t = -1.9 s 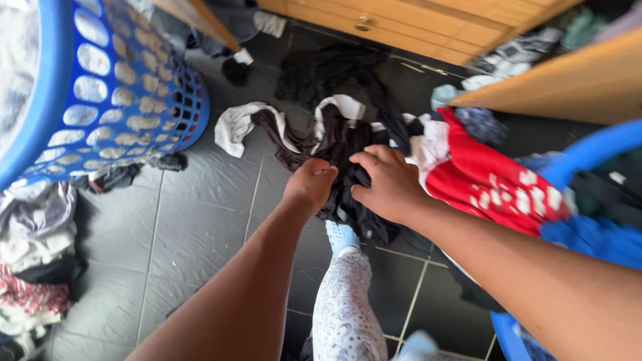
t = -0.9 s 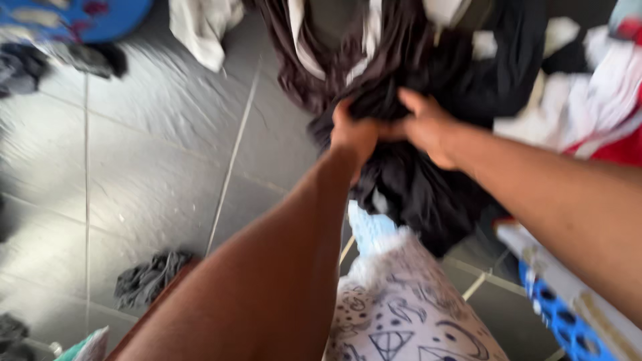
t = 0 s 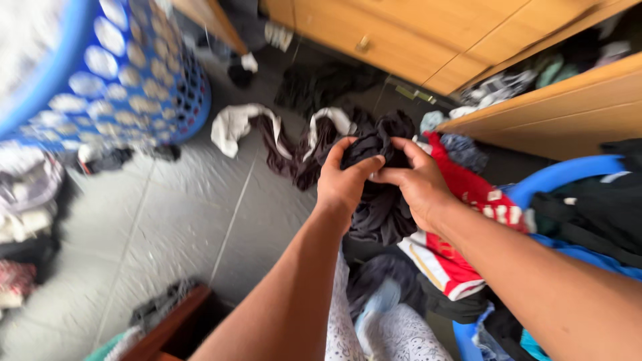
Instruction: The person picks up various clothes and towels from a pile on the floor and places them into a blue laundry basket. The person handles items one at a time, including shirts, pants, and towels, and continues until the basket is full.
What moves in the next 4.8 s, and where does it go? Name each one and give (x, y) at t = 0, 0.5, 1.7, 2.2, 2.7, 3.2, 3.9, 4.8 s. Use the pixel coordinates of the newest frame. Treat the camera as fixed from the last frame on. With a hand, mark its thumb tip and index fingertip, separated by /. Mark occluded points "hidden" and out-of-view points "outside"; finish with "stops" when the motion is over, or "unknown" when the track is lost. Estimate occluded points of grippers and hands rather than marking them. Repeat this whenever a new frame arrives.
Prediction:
black garment: (379, 186) outside outside outside outside outside stops
left hand: (378, 159)/(361, 144) outside outside outside outside outside outside (355, 339)/(376, 340)
right hand: (374, 173)/(382, 140) outside outside outside outside outside outside (356, 334)/(382, 340)

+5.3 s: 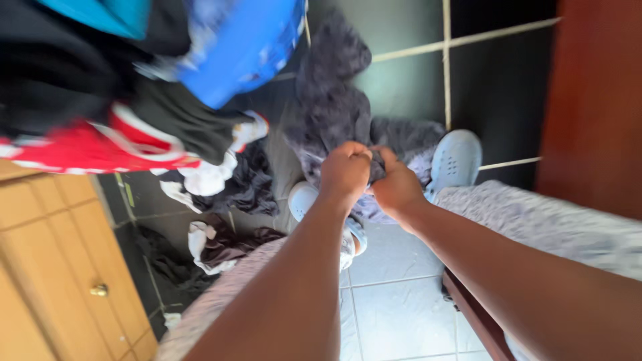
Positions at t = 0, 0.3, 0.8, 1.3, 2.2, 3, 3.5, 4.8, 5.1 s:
left hand: (365, 157)/(368, 155) (377, 182)/(370, 167) (268, 188)/(290, 198) (81, 264)/(90, 262) unknown
right hand: (369, 189)/(375, 154) (401, 199)/(386, 167) (261, 295)/(239, 246) (154, 170)/(253, 133) unknown

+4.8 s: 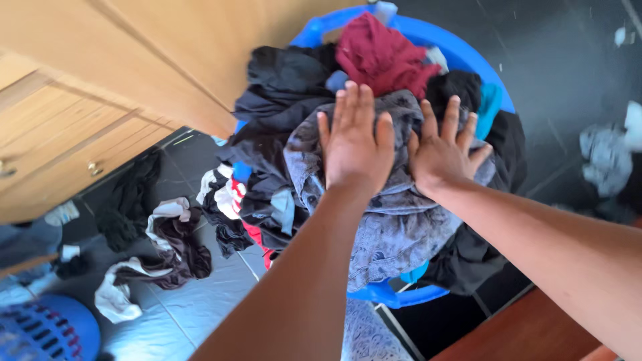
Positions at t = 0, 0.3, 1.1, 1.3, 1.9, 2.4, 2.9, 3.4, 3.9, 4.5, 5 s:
black garment: (276, 130) (276, 130) (276, 130) (276, 130) (276, 130) (276, 130) (276, 130) (247, 135) (326, 185) (279, 181) (301, 141)
grey-purple patterned garment: (391, 201) (358, 209) (298, 325) stops
red and white jersey: (249, 221) (249, 221) (189, 242) (193, 238) (215, 248) (214, 256) (253, 230) (265, 222) (285, 269) (295, 254) (226, 260)
left hand: (385, 119)/(361, 84) (340, 154)/(318, 118) (216, 223)/(196, 245) (214, 249)/(206, 235) (240, 236)/(230, 213) (180, 235)/(170, 253) (234, 195)/(239, 182) (238, 192)/(231, 188) (284, 221)/(254, 185) (261, 198)/(238, 191) (281, 227)/(237, 229)
right hand: (411, 136)/(426, 103) (380, 146)/(365, 95) (228, 230)/(190, 212) (234, 237)/(185, 219) (213, 232)/(185, 233) (220, 248)/(212, 240) (209, 184)/(217, 158) (247, 179)/(212, 112) (303, 188)/(282, 180) (300, 284)/(219, 224) (291, 224)/(241, 193)

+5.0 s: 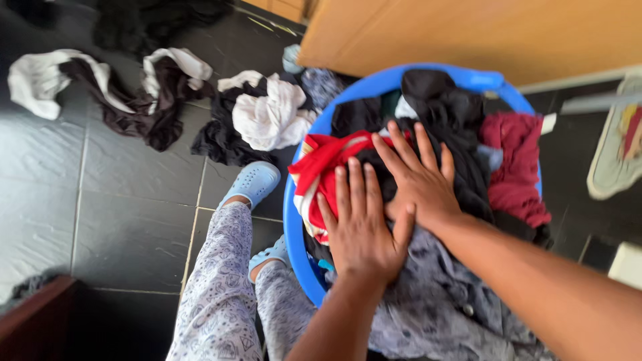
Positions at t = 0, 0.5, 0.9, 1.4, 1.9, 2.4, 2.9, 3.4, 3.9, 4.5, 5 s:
red and white jersey: (326, 175) (335, 178) (335, 154) stops
bunch of white and dark clothes: (269, 115) (269, 115) (269, 115) (269, 115) (269, 115) (269, 115) (269, 115) (246, 87) (242, 112) (218, 99) (227, 89)
left hand: (414, 206)/(367, 164) (419, 200)/(368, 166) (355, 163)/(322, 132) (148, 185)/(162, 158) outside/(1, 106) (162, 88)/(166, 65) (223, 123)/(231, 101) (256, 109)/(276, 90) (264, 105)/(273, 100) (265, 101)/(281, 81) (254, 105)/(267, 87)
right hand: (381, 202)/(380, 139) (384, 208)/(382, 137) (362, 158)/(364, 120) (185, 198)/(193, 127) outside/(12, 99) (172, 105)/(173, 56) (227, 131)/(251, 112) (236, 121)/(259, 111) (290, 126)/(315, 109) (240, 129)/(243, 116) (292, 111)/(311, 100)

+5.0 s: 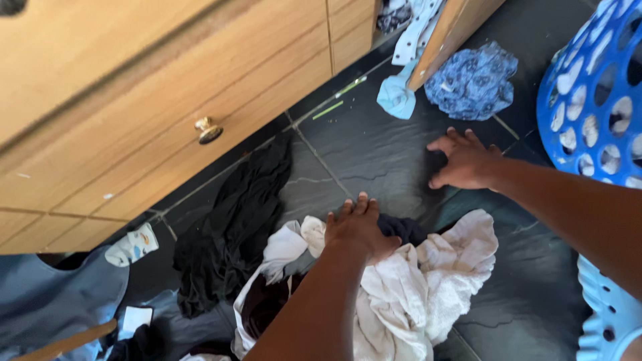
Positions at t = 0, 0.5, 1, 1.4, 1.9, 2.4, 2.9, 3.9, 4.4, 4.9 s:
bunch of white and dark clothes: (406, 286) (412, 311) (321, 329) hidden hidden hidden hidden hidden hidden hidden
left hand: (398, 242)/(372, 198) (390, 225)/(357, 187) (365, 259)/(313, 232) (446, 312)/(365, 267) unknown
right hand: (434, 187)/(431, 146) (404, 236)/(422, 205) (397, 253)/(407, 260) (453, 292)/(399, 299) unknown

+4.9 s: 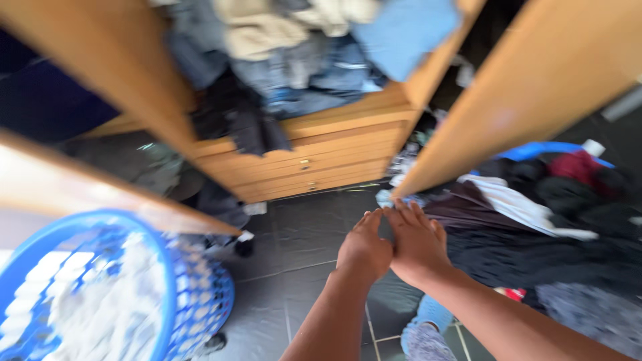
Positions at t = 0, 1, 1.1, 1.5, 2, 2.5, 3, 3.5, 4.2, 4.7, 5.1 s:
blue laundry basket with a white towel: (110, 291) (110, 291) (110, 291) (110, 291) (110, 291) (110, 291) (110, 291) (110, 291) (127, 278) (116, 284) (135, 281)
left hand: (379, 239)/(376, 208) (81, 351)/(82, 326) outside/(71, 339) outside outside outside outside outside outside outside outside
right hand: (386, 244)/(388, 206) (128, 334)/(104, 307) (119, 342)/(95, 317) outside outside outside outside outside outside outside outside

